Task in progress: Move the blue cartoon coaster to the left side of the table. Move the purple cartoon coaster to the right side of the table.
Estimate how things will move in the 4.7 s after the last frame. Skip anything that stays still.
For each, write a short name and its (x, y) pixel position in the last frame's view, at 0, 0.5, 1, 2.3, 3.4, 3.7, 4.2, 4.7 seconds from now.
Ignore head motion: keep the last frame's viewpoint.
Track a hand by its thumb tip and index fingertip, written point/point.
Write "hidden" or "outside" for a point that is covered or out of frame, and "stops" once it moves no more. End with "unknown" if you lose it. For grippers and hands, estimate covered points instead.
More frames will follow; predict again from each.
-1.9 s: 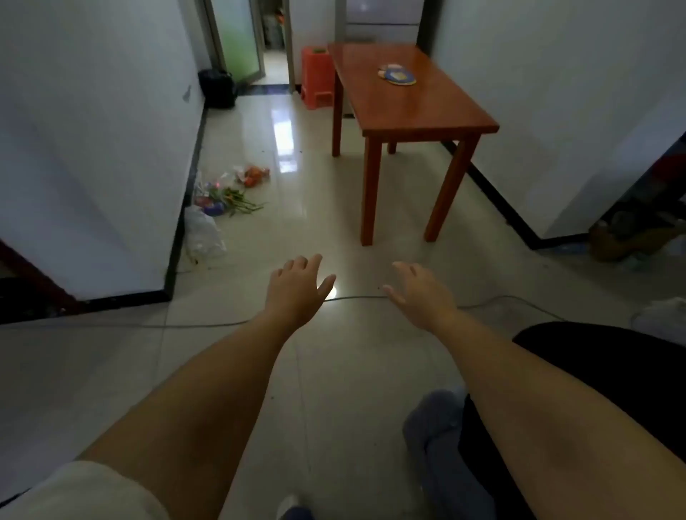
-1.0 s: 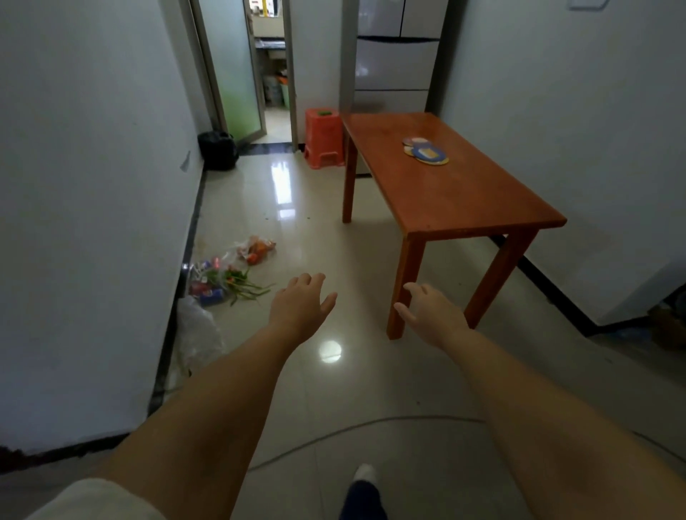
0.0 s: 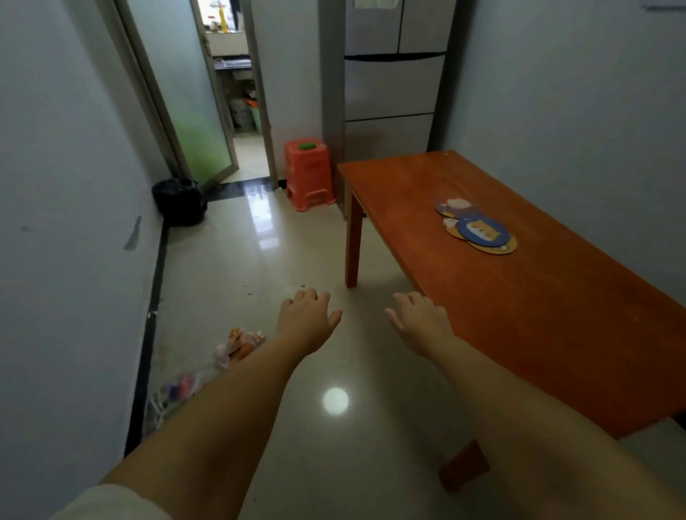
blue dog coaster: (483, 231) (483, 231) (483, 231) (479, 220) (384, 179) stops
left hand: (339, 309)/(323, 299) (387, 225)/(375, 231) (438, 210)/(430, 212) (469, 211)/(467, 211) (383, 175)/(378, 173) (382, 178)/(385, 176) (419, 177)/(420, 177) (445, 199)/(442, 203)
right hand: (387, 308)/(396, 298) (422, 233)/(429, 238) (474, 228)/(484, 235) (500, 230)/(503, 231) (397, 189)/(398, 188) (397, 191)/(403, 195) (441, 198)/(448, 203) (469, 211)/(483, 220)

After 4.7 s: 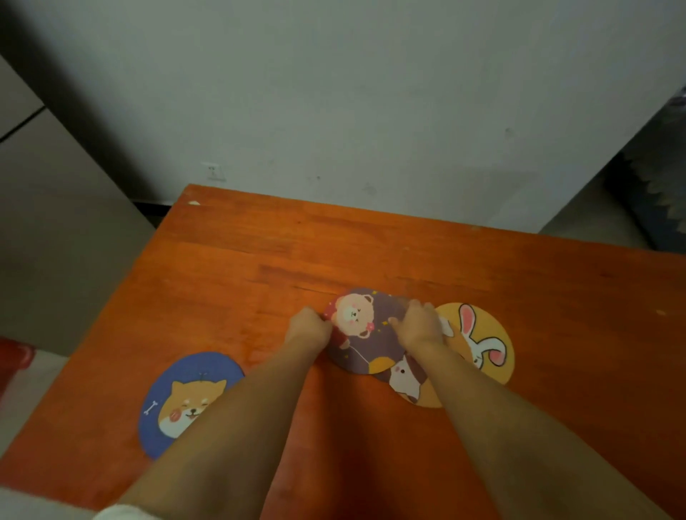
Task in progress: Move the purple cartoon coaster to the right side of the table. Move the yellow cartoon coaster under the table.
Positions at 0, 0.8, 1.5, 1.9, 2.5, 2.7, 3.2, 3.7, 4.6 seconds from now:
purple coaster with pink bear: (364, 332) (444, 364) (644, 513) (619, 498) (630, 492) stops
yellow cat coaster: (415, 375) (415, 375) (415, 375) (415, 375) (415, 375) (425, 358) (426, 359) (569, 382) outside
left hand: (328, 320)/(319, 322) (398, 335)/(394, 342) (573, 467)/(581, 484) (563, 459)/(539, 444) (435, 374)/(412, 367) (386, 346)/(370, 339) (379, 336)/(382, 345) (519, 343)/(519, 353) outside
right hand: (390, 318)/(410, 306) (492, 354)/(495, 349) (682, 503)/(684, 498) (649, 488)/(662, 476) (538, 384)/(540, 373) (478, 355)/(483, 344) (463, 346)/(465, 348) (613, 376)/(619, 372) outside

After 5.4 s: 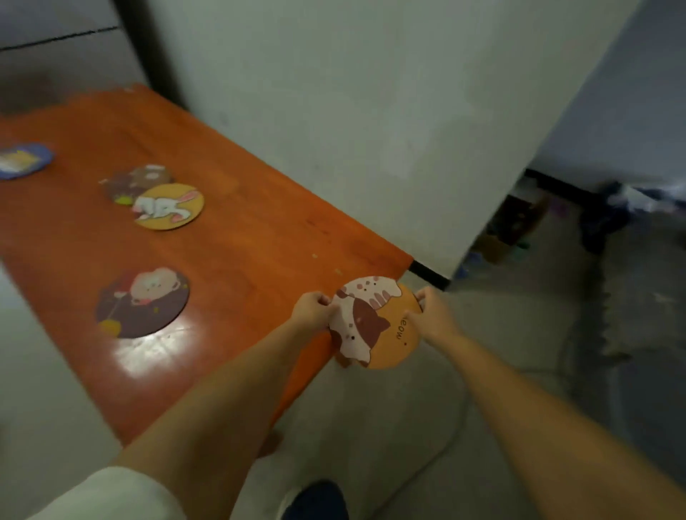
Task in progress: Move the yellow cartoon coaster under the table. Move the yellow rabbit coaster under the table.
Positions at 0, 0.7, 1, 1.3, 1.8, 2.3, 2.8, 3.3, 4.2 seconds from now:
yellow cat coaster: (375, 322) (290, 314) (289, 321) stops
left hand: (333, 306)/(330, 311) (245, 324)/(245, 324) (245, 337)/(249, 334) (253, 312)/(227, 320) (282, 192)/(279, 202) (315, 154)/(315, 161) (246, 170)/(248, 176) (193, 202)/(198, 205) (186, 221)/(185, 222)
right hand: (406, 309)/(410, 304) (304, 290)/(305, 283) (302, 299)/(302, 288) (303, 277)/(304, 256) (333, 177)/(337, 176) (358, 133)/(358, 133) (280, 130)/(279, 131) (203, 159)/(200, 162) (160, 188)/(161, 189)

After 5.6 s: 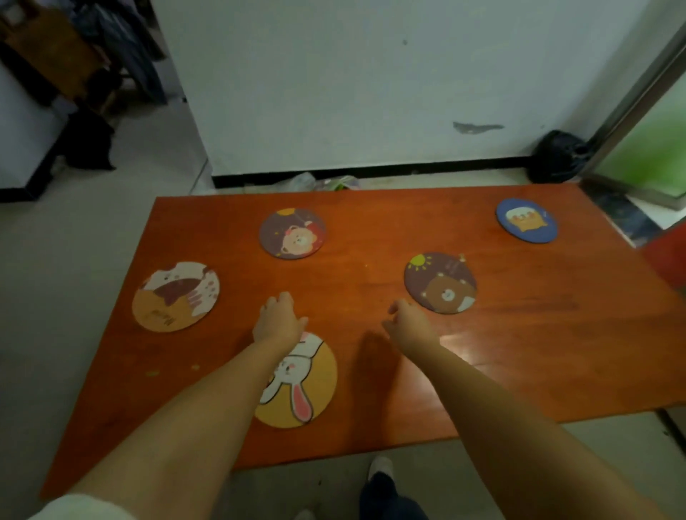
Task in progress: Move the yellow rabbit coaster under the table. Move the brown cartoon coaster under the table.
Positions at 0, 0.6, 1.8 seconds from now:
brown bear coaster: (441, 283) (438, 287) (578, 326)
left hand: (306, 315)/(291, 306) (413, 275)/(394, 275) (542, 313)/(547, 313)
right hand: (384, 322)/(392, 313) (469, 277)/(473, 272) (599, 311)/(613, 311)

